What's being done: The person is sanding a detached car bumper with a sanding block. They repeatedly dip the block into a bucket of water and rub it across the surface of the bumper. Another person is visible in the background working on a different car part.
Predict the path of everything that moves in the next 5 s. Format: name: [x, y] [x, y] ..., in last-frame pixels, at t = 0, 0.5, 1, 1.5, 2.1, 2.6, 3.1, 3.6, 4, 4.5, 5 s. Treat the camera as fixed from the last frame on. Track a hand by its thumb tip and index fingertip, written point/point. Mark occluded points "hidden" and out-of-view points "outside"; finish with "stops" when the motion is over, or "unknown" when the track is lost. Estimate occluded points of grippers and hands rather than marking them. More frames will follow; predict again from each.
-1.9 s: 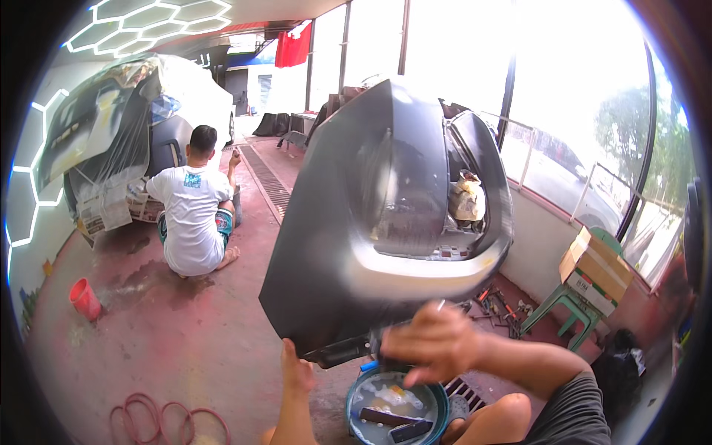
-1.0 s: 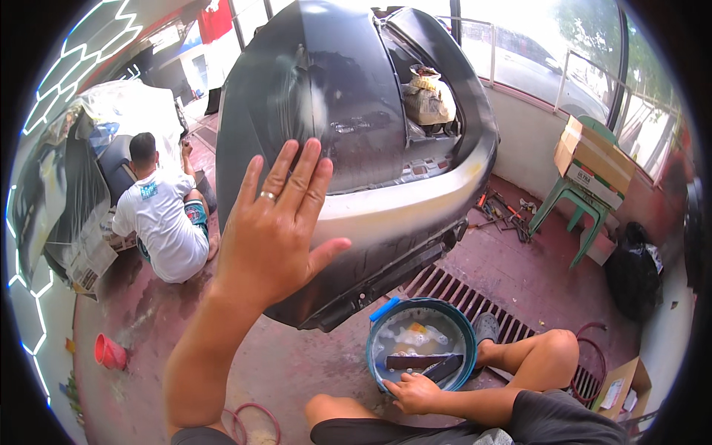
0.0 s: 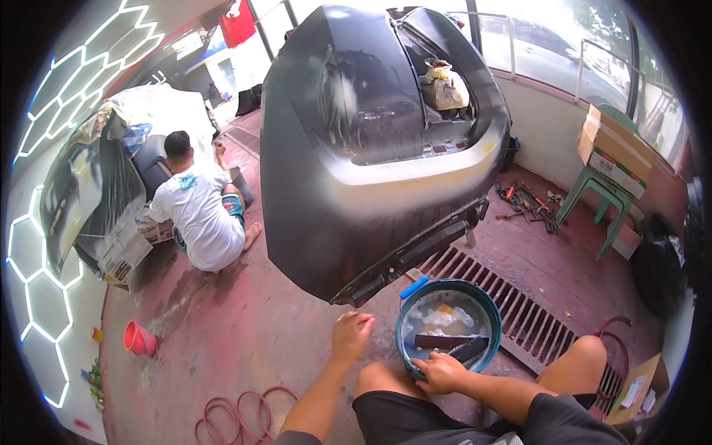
small black sanding block with sandpaper: hidden hidden hidden hidden hidden hidden [443, 346] [476, 303] [447, 329] [449, 313] [450, 315]
yellow sandpaper sheet: [445, 309] [445, 309] hidden hidden hidden [462, 341] [457, 337] [469, 334] stops
left hand: [372, 321]/[367, 319] [300, 348]/[301, 350] [269, 290]/[278, 292] [291, 284]/[300, 269] [319, 288]/[321, 266] [326, 287]/[331, 262] [320, 283]/[324, 258] [307, 286]/[315, 264] [301, 281]/[301, 268] [374, 301]/[377, 304] [449, 248]/[448, 241]
right hand: [420, 385]/[415, 363] [419, 359]/[425, 349] [425, 342]/[432, 338] [428, 335]/[432, 325] [453, 345]/[457, 342] [431, 349]/[437, 341] [442, 340]/[449, 339] [475, 313]/[471, 308] [453, 339]/[454, 331] [446, 314]/[446, 314] [452, 326]/[455, 314]

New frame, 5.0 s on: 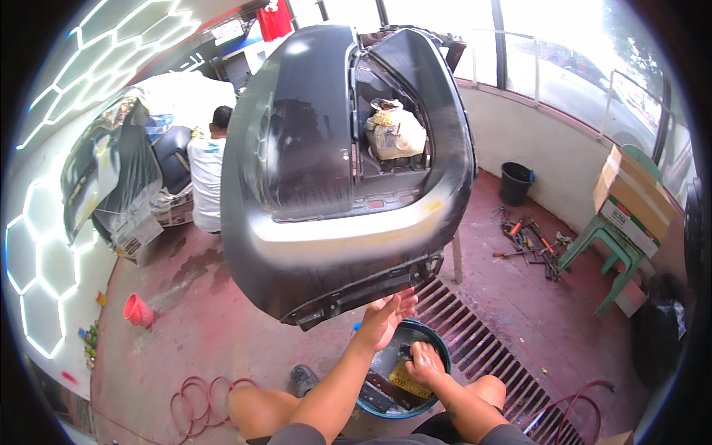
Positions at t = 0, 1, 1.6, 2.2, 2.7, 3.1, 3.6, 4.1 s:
small black sanding block with sandpaper: [408, 353] [468, 275] [446, 176] [443, 171] [436, 175] [448, 168] [473, 170] [452, 194]
left hand: [397, 296]/[405, 287] [414, 279]/[413, 273] [404, 280]/[405, 274] [406, 282]/[404, 272] [407, 281]/[406, 270] [405, 280]/[406, 271] [402, 283]/[407, 273] [399, 282]/[406, 273]
right hand: [408, 364]/[414, 353] [475, 283]/[453, 263] [465, 187]/[436, 185] [462, 176]/[439, 179] [462, 177]/[436, 183] [472, 175]/[443, 178] [485, 183]/[455, 161] [467, 208]/[434, 190]

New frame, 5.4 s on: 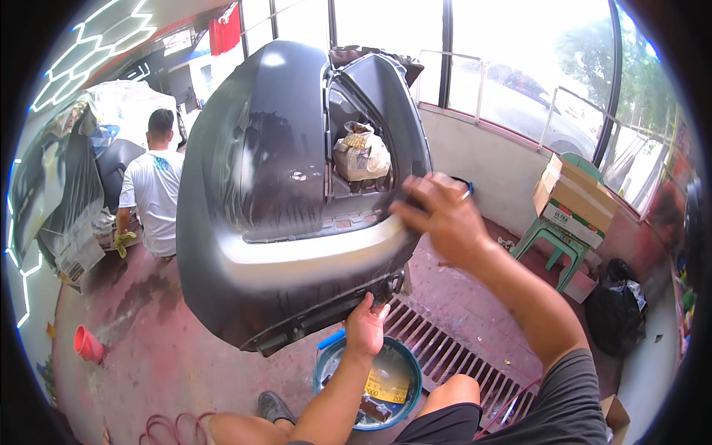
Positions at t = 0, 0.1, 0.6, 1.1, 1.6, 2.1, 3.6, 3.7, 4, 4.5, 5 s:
small black sanding block with sandpaper: [411, 205] [417, 204] [401, 203] [452, 180] [398, 309] [364, 371] hidden hidden hidden [369, 375] hidden
left hand: [365, 295]/[371, 287] [364, 294]/[369, 286] [364, 294]/[368, 287] [360, 294]/[368, 288] [391, 333]/[388, 328] [424, 244]/[411, 189] [298, 274]/[282, 245] [302, 280]/[286, 247] [327, 304]/[314, 267] [362, 393]/[359, 389] [369, 390]/[361, 389]
right hand: [431, 218]/[397, 207] [434, 216]/[401, 207] [414, 226]/[385, 221] [445, 211]/[425, 190] [368, 366]/[371, 361] [361, 377]/[365, 367] [363, 383]/[362, 374] [363, 382]/[362, 373] [369, 383]/[367, 373] [371, 374]/[375, 372] [368, 372]/[378, 368]

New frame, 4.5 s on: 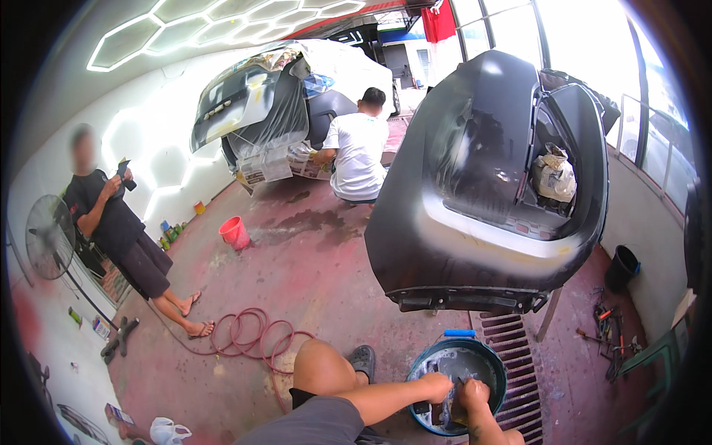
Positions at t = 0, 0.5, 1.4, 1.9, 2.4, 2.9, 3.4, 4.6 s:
small black sanding block with sandpaper: [459, 386] hidden hidden hidden hidden hidden hidden [485, 195]
left hand: [443, 395]/[443, 391] [449, 396]/[444, 392] [446, 386]/[443, 384] [445, 400]/[442, 391] [450, 395]/[451, 390] [465, 384]/[459, 379] [400, 313]/[397, 312] [389, 252]/[403, 258]
right hand: [461, 386]/[465, 387] [461, 383]/[470, 386] [472, 387]/[480, 381] [468, 383]/[476, 369] [472, 377]/[476, 364] [469, 375]/[473, 362] [467, 382]/[468, 370] [467, 198]/[498, 194]

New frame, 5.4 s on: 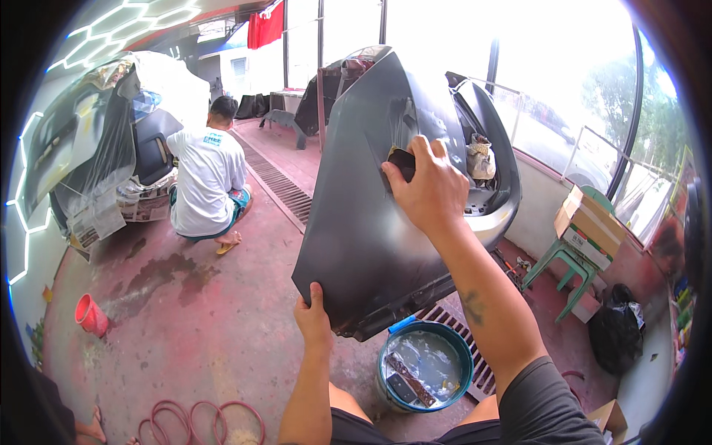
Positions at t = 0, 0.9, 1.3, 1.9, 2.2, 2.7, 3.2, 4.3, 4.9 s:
small black sanding block with sandpaper: [402, 165] [425, 196] [436, 193] [439, 361] [422, 386] [415, 379] [505, 267] [443, 241] [479, 233]
left hand: [313, 283]/[321, 286] [310, 283]/[319, 290] [310, 282]/[319, 285] [305, 282]/[315, 291] [299, 283]/[311, 288] [298, 284]/[310, 284] [299, 285]/[308, 283] [294, 286]/[307, 281] [300, 287]/[309, 280]
right hand: [394, 173]/[420, 161] [400, 188]/[426, 179] [411, 200]/[441, 180] [439, 365]/[439, 359] [428, 390]/[422, 380] [417, 388]/[418, 380] [497, 283]/[505, 260] [435, 260]/[444, 218] [462, 255]/[476, 216]

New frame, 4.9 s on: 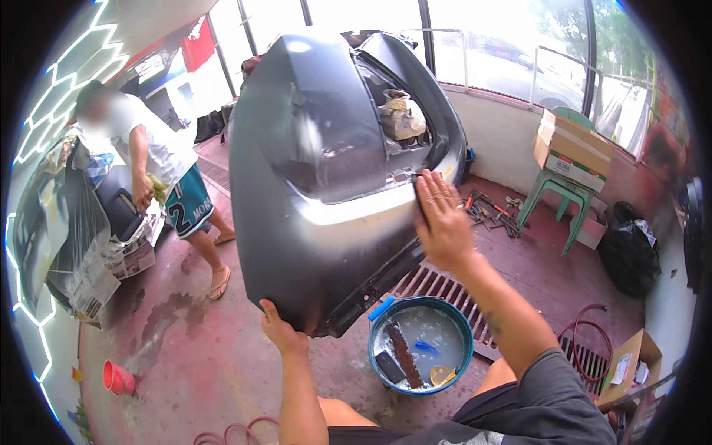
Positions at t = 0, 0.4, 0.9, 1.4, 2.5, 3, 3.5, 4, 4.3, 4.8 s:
small black sanding block with sandpaper: [424, 198] [424, 196] [453, 165] [432, 192] [444, 337] [429, 339] [455, 217] [384, 224] stops
right hand: [412, 228]/[414, 181] [410, 232]/[412, 184] [442, 198]/[439, 156] [433, 218]/[424, 173] [448, 338]/[455, 332] [443, 341]/[440, 336] [452, 230]/[452, 205] [381, 231]/[387, 200] stops

